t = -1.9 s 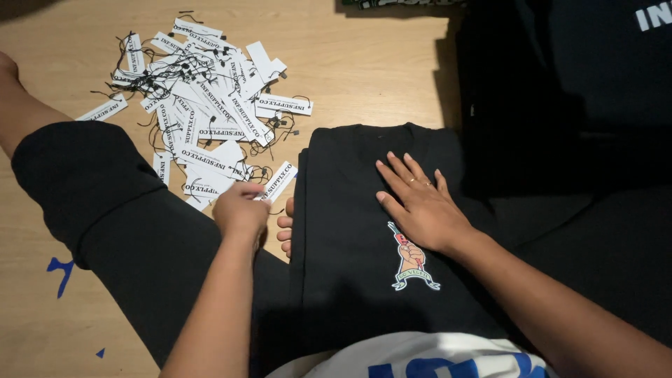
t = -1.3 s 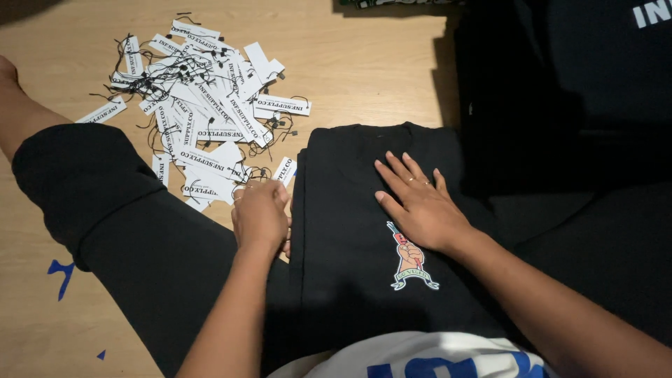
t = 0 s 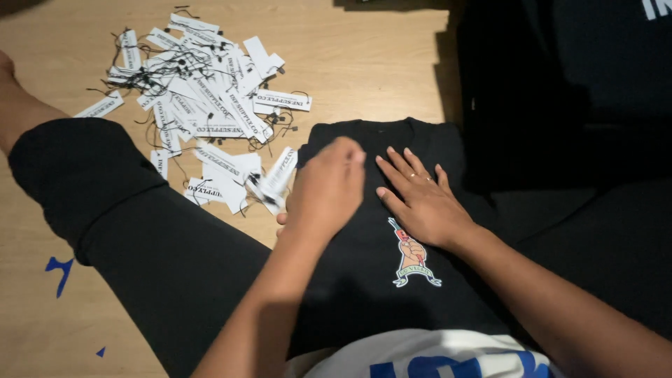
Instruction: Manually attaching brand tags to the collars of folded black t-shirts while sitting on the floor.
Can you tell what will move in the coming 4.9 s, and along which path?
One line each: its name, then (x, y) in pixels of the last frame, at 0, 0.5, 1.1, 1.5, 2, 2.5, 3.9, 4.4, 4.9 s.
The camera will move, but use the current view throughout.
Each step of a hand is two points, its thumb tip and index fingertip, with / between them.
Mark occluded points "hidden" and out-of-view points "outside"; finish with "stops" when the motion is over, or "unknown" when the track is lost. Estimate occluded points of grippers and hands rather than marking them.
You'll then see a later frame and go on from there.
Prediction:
white brand tag with black string: (280, 171) (289, 157) stops
left hand: (355, 159)/(357, 161) (356, 130)/(356, 135) (372, 160)/(369, 161) (368, 142)/(366, 148) (369, 133)/(369, 136) (372, 127)/(372, 129) (378, 126)/(378, 127) (382, 125)/(382, 124) (383, 144)/(383, 143)
right hand: (378, 190)/(377, 164) (378, 188)/(377, 162) (382, 162)/(375, 135) (385, 153)/(376, 139) (380, 131)/(382, 130) (382, 128)/(385, 127) (387, 125)/(390, 129) (386, 135)/(381, 126) (394, 158)/(388, 149)

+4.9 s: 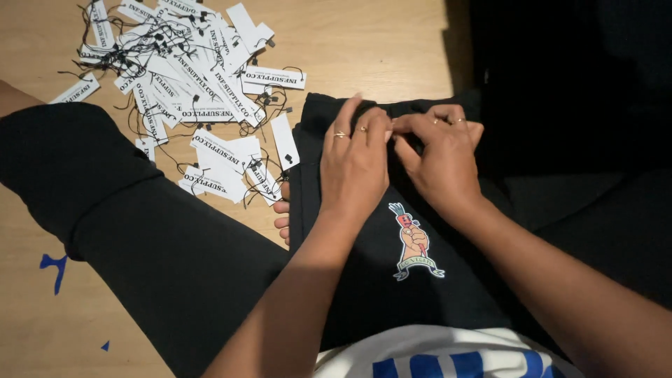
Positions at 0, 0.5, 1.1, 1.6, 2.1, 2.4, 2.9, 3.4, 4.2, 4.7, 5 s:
left hand: (387, 128)/(387, 127) (371, 129)/(367, 125) (379, 133)/(375, 136) (380, 130)/(375, 131) (375, 129)/(369, 132) (375, 131)/(370, 132) (379, 132)/(375, 128) (381, 131)/(378, 128) (371, 136)/(366, 132) (366, 140)/(365, 135) (375, 143)/(374, 140)
right hand: (400, 141)/(392, 132) (391, 127)/(386, 121) (399, 129)/(398, 123) (395, 127)/(392, 121) (390, 135)/(385, 127) (387, 134)/(390, 128) (393, 135)/(390, 129) (397, 133)/(392, 128) (391, 137)/(386, 136) (391, 126)/(390, 126) (396, 130)/(390, 126)

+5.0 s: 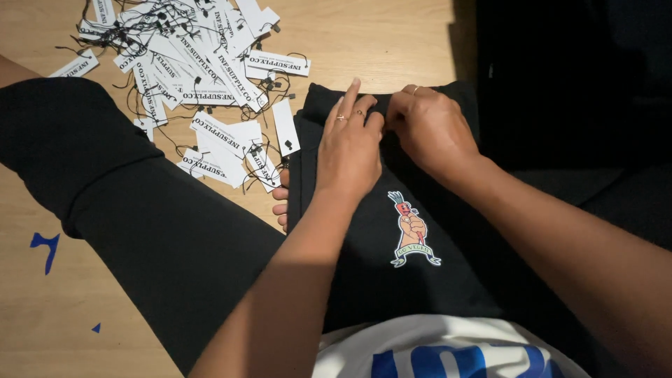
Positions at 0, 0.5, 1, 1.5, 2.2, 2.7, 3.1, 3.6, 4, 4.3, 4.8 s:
left hand: (378, 133)/(377, 130) (370, 123)/(370, 117) (366, 128)/(366, 116) (379, 126)/(376, 114) (380, 133)/(380, 118) (386, 124)/(382, 121) (387, 132)/(382, 125) (386, 130)/(386, 124) (384, 131)/(385, 123) (385, 128)/(386, 123) (384, 124)/(379, 119)

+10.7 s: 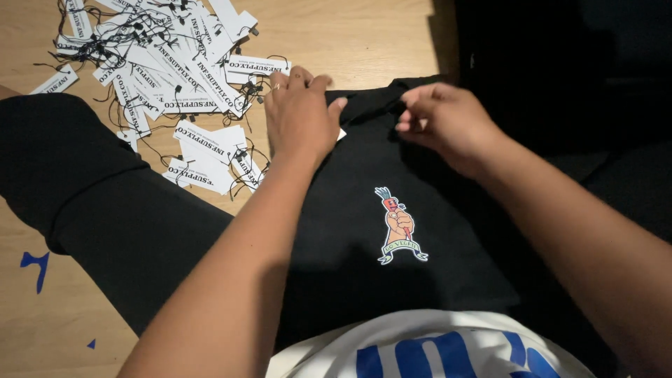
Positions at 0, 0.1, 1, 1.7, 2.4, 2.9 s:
white brand tag with black string: (340, 133) (338, 136) (363, 122) (367, 131) stops
left hand: (343, 99)/(327, 81) (345, 103)/(329, 91) (373, 117)/(362, 128) (364, 134)/(362, 118) (383, 135)/(379, 129) (366, 139)/(371, 114)
right hand: (410, 104)/(406, 101) (404, 114)/(397, 107) (386, 137)/(392, 118) (394, 137)/(392, 127) (393, 144)/(395, 141) (391, 134)/(402, 149)

